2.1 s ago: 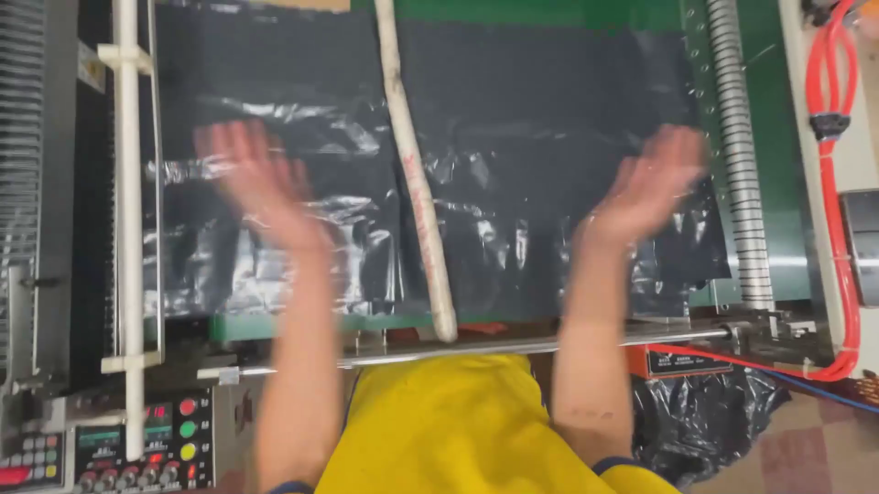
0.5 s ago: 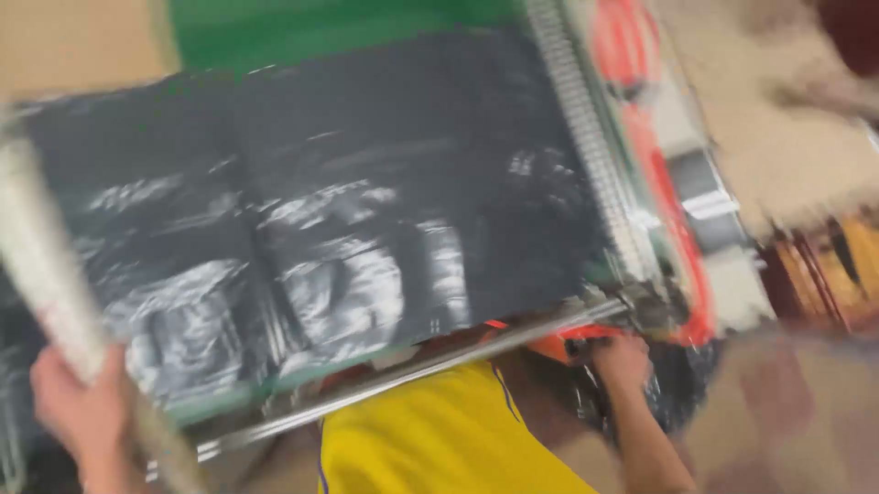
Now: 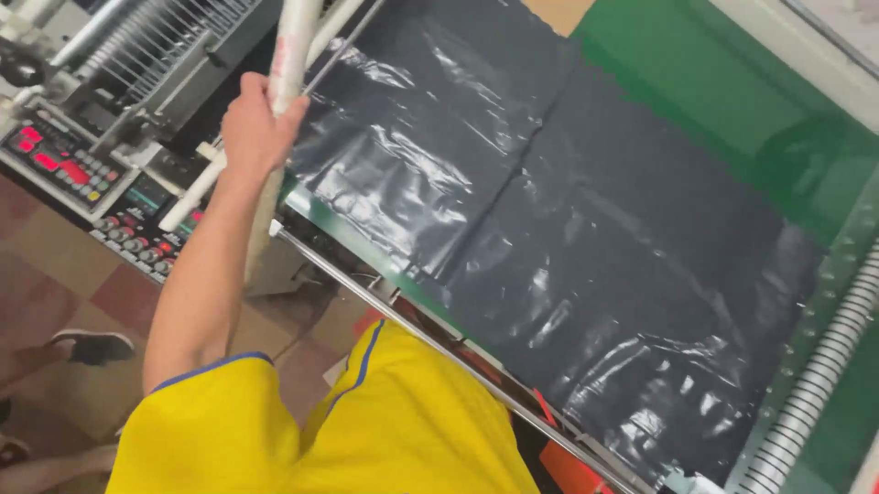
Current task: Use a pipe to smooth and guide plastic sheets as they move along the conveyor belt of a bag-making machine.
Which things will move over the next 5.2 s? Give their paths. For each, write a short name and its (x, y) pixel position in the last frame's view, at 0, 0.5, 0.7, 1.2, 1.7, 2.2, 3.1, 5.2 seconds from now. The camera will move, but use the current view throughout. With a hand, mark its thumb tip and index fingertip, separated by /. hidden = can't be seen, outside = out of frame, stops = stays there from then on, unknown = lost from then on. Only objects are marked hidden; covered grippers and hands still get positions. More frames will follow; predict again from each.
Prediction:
white wrapped pipe: (291, 55) (42, 300) (316, 162) (431, 106) outside outside (65, 248) (325, 204)
black plastic sheet: (426, 130) (426, 130) (150, 279) (251, 217) (300, 249) (299, 238) (451, 160) hidden
left hand: (295, 104)/(265, 96) (103, 312)/(66, 334) (341, 190)/(312, 196) (454, 142)/(442, 157) (22, 379)/(9, 401) outside (121, 273)/(102, 293) (362, 224)/(342, 235)

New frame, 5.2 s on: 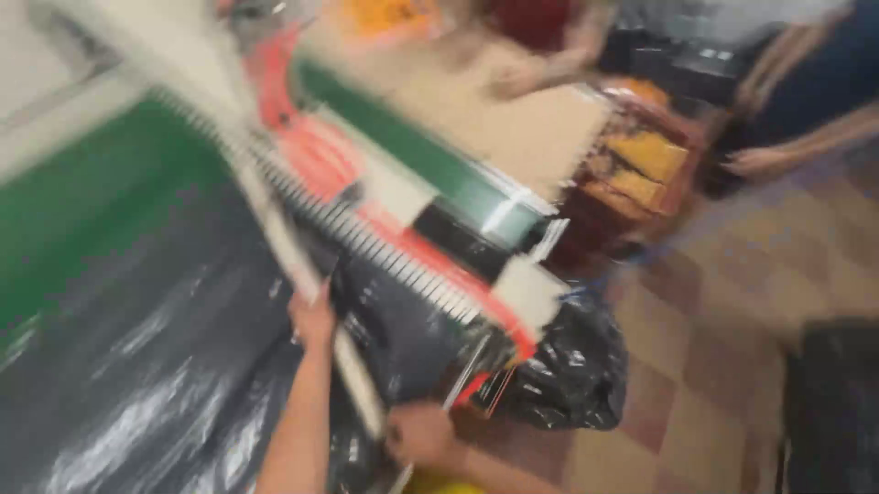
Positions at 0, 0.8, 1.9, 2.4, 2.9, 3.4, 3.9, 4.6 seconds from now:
white wrapped pipe: (293, 261) hidden (380, 176) outside outside (395, 208) (243, 234) outside
black plastic sheet: (179, 357) (213, 288) hidden hidden hidden hidden hidden hidden
black plastic sheet: hidden hidden (208, 306) (212, 305) (348, 245) hidden hidden hidden
black plastic sheet: hidden hidden hidden hidden (29, 381) (191, 327) (207, 306) (379, 243)
left hand: (326, 281)/(308, 290) outside (391, 203)/(374, 207) (39, 364)/(9, 371) outside (386, 239)/(403, 248) (260, 281)/(243, 277) outside
right hand: (391, 436)/(395, 435) (398, 344)/(404, 306) (451, 353)/(453, 343) (431, 238)/(442, 245) (457, 261)/(459, 266) (461, 279)/(459, 277) (465, 278)/(472, 271) (475, 335)/(479, 330)

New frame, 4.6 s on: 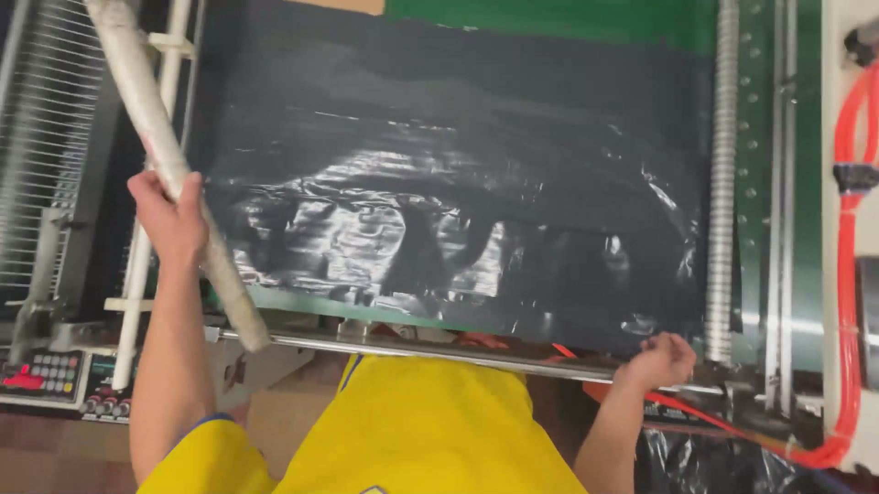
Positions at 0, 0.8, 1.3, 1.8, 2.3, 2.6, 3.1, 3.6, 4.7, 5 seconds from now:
white wrapped pipe: (154, 134) (580, 172) (443, 161) (261, 127) (255, 125) (537, 140) (610, 133) (214, 147) (201, 123) (469, 133)
black plastic sheet: hidden hidden hidden hidden (331, 165) (385, 159) (434, 164) (413, 165) (519, 177) (519, 177)
black plastic sheet: hidden hidden hidden hidden hidden hidden hidden hidden (271, 150) (360, 153)
left hand: (192, 176)/(164, 181) (575, 215)/(554, 211) (456, 197)/(438, 200) (283, 167)/(263, 171) (285, 157)/(263, 164) (541, 179)/(520, 177) (608, 175)/(586, 174) (253, 190)/(227, 192) (234, 160)/(203, 166) (487, 164)/(462, 163)
right hand: (661, 341)/(673, 339) (570, 331)/(573, 328) (566, 329)/(568, 325) (538, 323)/(540, 323) (517, 315)/(519, 313) (502, 346)/(503, 348) (619, 339)/(621, 337) (588, 296)/(608, 283) (576, 338)/(578, 341) (552, 343)/(556, 341)

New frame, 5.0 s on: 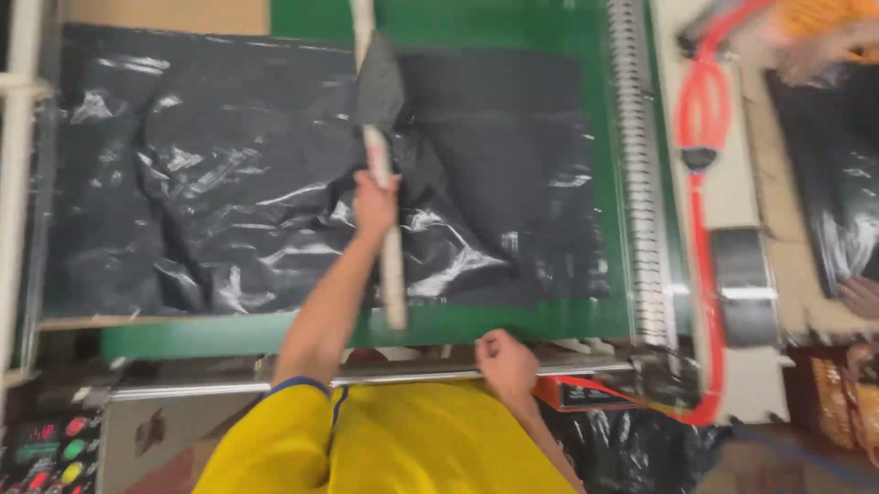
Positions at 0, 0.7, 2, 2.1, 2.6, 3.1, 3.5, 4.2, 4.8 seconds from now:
white wrapped pipe: (375, 148) (352, 118) (524, 142) (540, 136) (106, 163) (81, 173) (478, 137) (136, 142) (107, 152)
black plastic sheet: (261, 178) (315, 182) hidden hidden hidden hidden hidden hidden hidden
black plastic sheet: hidden hidden (313, 189) (323, 187) (307, 187) (396, 187) hidden hidden hidden
black plastic sheet: hidden hidden hidden hidden hidden (149, 180) (289, 191) (294, 185) (431, 187)
left hand: (397, 177)/(373, 178) (360, 157)/(342, 152) (537, 165)/(517, 172) (548, 161)/(528, 168) (151, 210)/(123, 212) (139, 205)/(111, 217) (481, 162)/(467, 159) (175, 198)/(143, 194) (151, 191)/(120, 198)
right hand: (480, 346)/(485, 343) (488, 319)/(506, 289) (481, 361)/(481, 360) (502, 356)/(502, 356) (497, 282)/(516, 256) (374, 335)/(373, 325) (463, 345)/(464, 339) (501, 276)/(513, 261) (415, 304)/(416, 292)

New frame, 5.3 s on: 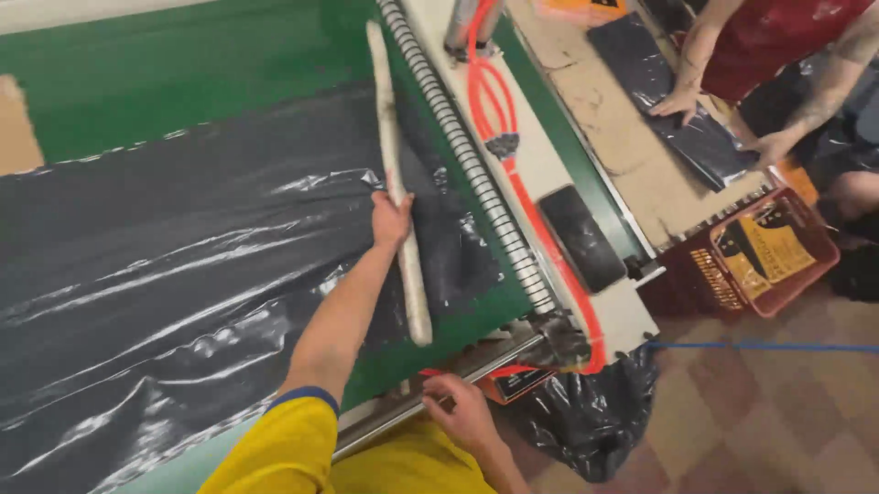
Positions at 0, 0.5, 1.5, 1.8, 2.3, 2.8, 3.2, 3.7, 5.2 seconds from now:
white wrapped pipe: (393, 176) (189, 210) (300, 202) (402, 163) outside outside (310, 199) (320, 197) (417, 158)
black plastic sheet: (220, 274) (176, 302) hidden hidden hidden hidden hidden hidden hidden
black plastic sheet: hidden hidden (139, 316) (202, 288) (167, 325) (271, 265) hidden hidden hidden
black plastic sheet: hidden hidden hidden hidden hidden outside (115, 325) (155, 308) hidden
left hand: (410, 194)/(391, 201) (215, 249)/(192, 251) (322, 224)/(306, 226) (413, 179)/(400, 189) outside outside (340, 215)/(322, 223) (340, 239)/(321, 238) (292, 354)/(286, 344)
right hand: (423, 397)/(424, 388) (423, 336)/(426, 306) (407, 399)/(406, 389) (459, 374)/(458, 372) (415, 310)/(423, 286) (322, 391)/(325, 379) (391, 404)/(392, 392) (402, 351)/(404, 336) (417, 195)/(441, 181)

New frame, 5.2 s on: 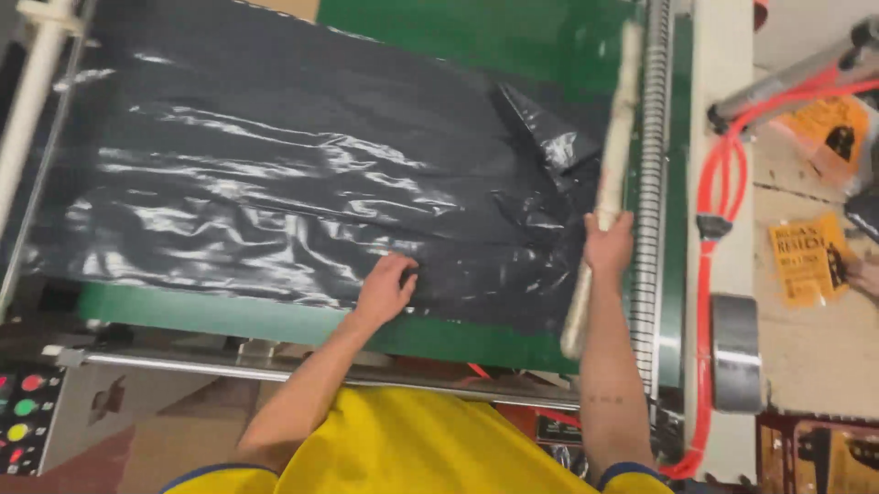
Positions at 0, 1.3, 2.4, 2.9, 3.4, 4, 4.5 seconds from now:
white wrapped pipe: (610, 185) (323, 132) (539, 170) (224, 120) (569, 203) (506, 161) (566, 191)
black plastic sheet: (316, 172) (545, 214) hidden hidden hidden hidden hidden
black plastic sheet: hidden (255, 160) (316, 169) (463, 205) hidden hidden hidden
black plastic sheet: hidden hidden hidden (177, 160) (300, 159) (353, 171) (328, 177)
left hand: (414, 277)/(415, 266) (276, 254)/(276, 247) (510, 342)/(527, 312) (349, 335)/(355, 323) (456, 192)/(420, 171) (453, 286)/(463, 264) (236, 301)/(230, 278)
right hand: (588, 215)/(616, 217) (346, 200)/(363, 179) (516, 267)/(538, 246) (237, 202)/(253, 177) (526, 320)/(549, 299) (509, 253)/(527, 231) (548, 226)/(569, 221)

